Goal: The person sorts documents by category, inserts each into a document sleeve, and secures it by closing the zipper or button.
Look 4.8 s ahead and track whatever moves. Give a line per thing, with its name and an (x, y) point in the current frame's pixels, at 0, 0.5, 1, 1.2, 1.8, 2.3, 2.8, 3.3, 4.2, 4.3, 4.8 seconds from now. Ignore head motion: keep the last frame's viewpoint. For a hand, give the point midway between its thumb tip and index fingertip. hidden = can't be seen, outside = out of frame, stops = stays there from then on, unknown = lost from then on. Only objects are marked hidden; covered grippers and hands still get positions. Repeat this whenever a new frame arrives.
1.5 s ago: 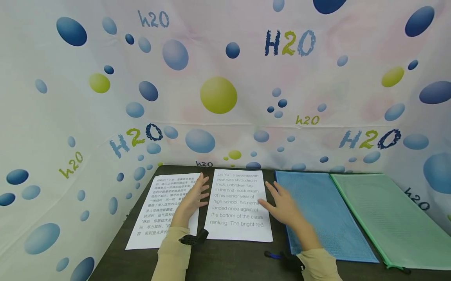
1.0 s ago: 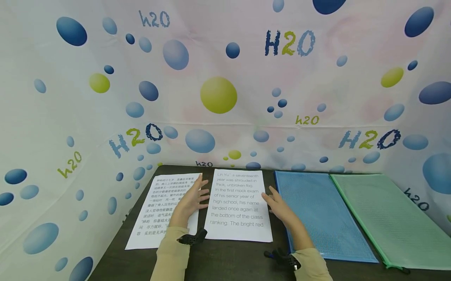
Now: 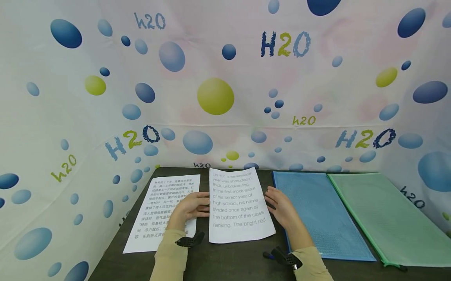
white paper with English text: (238, 205) (239, 203) (237, 196) (236, 196) (235, 197) (235, 197) (236, 198) (237, 200) (240, 204) (241, 205) (250, 210)
left hand: (210, 197) (210, 197) (207, 196) (206, 195) (205, 197) (205, 197) (205, 198) (207, 198) (211, 200) (212, 201) (220, 203)
right hand: (269, 191) (268, 190) (270, 190) (274, 192) (284, 212) (284, 218) (286, 217) (288, 221) (292, 218) stops

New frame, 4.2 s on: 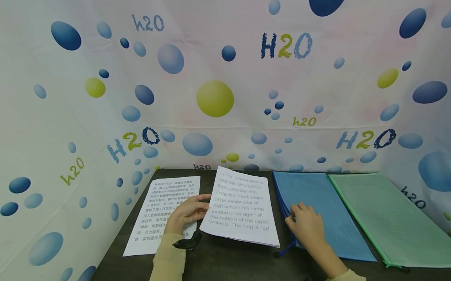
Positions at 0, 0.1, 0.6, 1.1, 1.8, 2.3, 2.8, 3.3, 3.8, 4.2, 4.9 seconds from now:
white paper with English text: (240, 205) (242, 207) (250, 211) (254, 208) (255, 203) (258, 204) (267, 204) (274, 205) (281, 206) (289, 206) (299, 207)
left hand: (211, 202) (212, 202) (221, 205) (224, 204) (225, 202) (226, 203) (234, 203) (242, 204) (250, 203) (257, 202) (266, 202)

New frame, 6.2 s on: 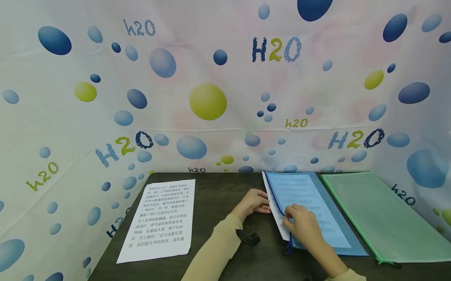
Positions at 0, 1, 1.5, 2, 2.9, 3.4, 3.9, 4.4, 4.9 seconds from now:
left hand: (270, 200) (273, 200) (272, 202) (270, 206) (279, 231) (285, 242) (285, 248) stops

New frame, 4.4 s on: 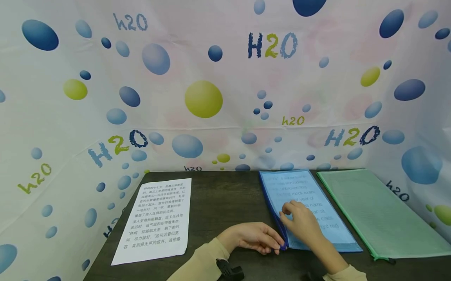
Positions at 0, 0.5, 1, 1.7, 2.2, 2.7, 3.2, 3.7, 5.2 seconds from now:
left hand: (281, 248) (283, 247) (286, 244) (285, 234) (281, 231) (276, 231) (275, 226) (273, 218) (270, 203)
right hand: (282, 216) (287, 218) (301, 231) (295, 242) (292, 231) (289, 234) stops

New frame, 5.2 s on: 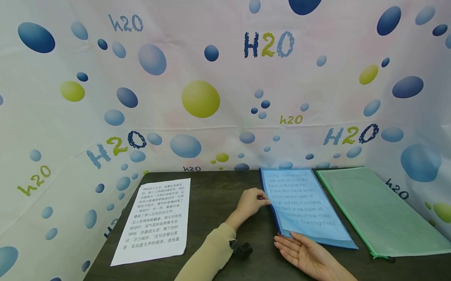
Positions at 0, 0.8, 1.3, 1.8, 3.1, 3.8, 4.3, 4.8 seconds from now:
left hand: (269, 203) (267, 198) (265, 194) (265, 189) (262, 179) (259, 174) (256, 170) (253, 167)

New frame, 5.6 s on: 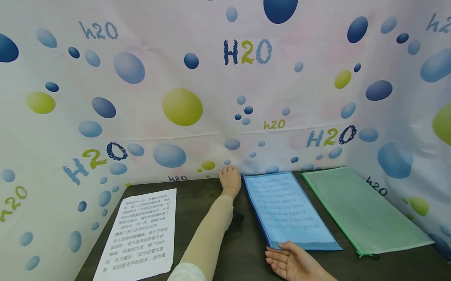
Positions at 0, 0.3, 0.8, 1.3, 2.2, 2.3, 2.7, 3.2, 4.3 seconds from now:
left hand: (237, 174) (240, 179) (242, 183) (228, 195) (168, 211) (160, 211) (137, 213) (121, 225) (117, 240)
right hand: (274, 248) (271, 250) (268, 255) (274, 248) (309, 221) (312, 218) (335, 210) (344, 214) (345, 231)

